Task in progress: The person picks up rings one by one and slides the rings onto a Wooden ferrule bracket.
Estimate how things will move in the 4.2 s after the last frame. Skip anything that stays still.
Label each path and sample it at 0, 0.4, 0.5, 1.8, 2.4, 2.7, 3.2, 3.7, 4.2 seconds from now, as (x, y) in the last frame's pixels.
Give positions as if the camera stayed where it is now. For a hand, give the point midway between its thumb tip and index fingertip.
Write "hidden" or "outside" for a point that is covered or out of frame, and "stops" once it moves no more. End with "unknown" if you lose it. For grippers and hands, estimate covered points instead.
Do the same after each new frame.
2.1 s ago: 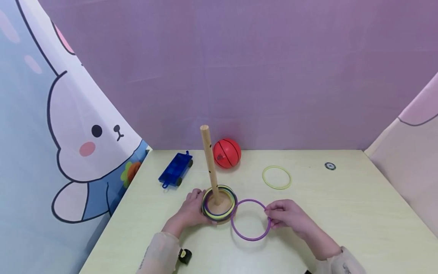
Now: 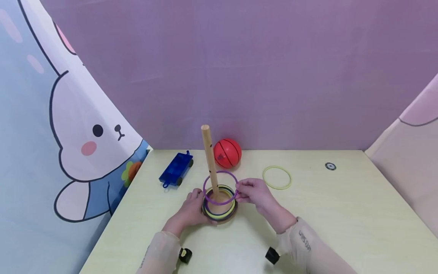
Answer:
purple plastic ring: (221, 187) (219, 198) stops
yellow plastic ring: (276, 177) (276, 177) (276, 177) (273, 180) (269, 196) (265, 206) (254, 210) (230, 214) (215, 203)
right hand: (234, 187) (241, 192) (249, 189) (286, 189) (282, 196) (278, 202) (268, 206) (245, 209) (233, 200)

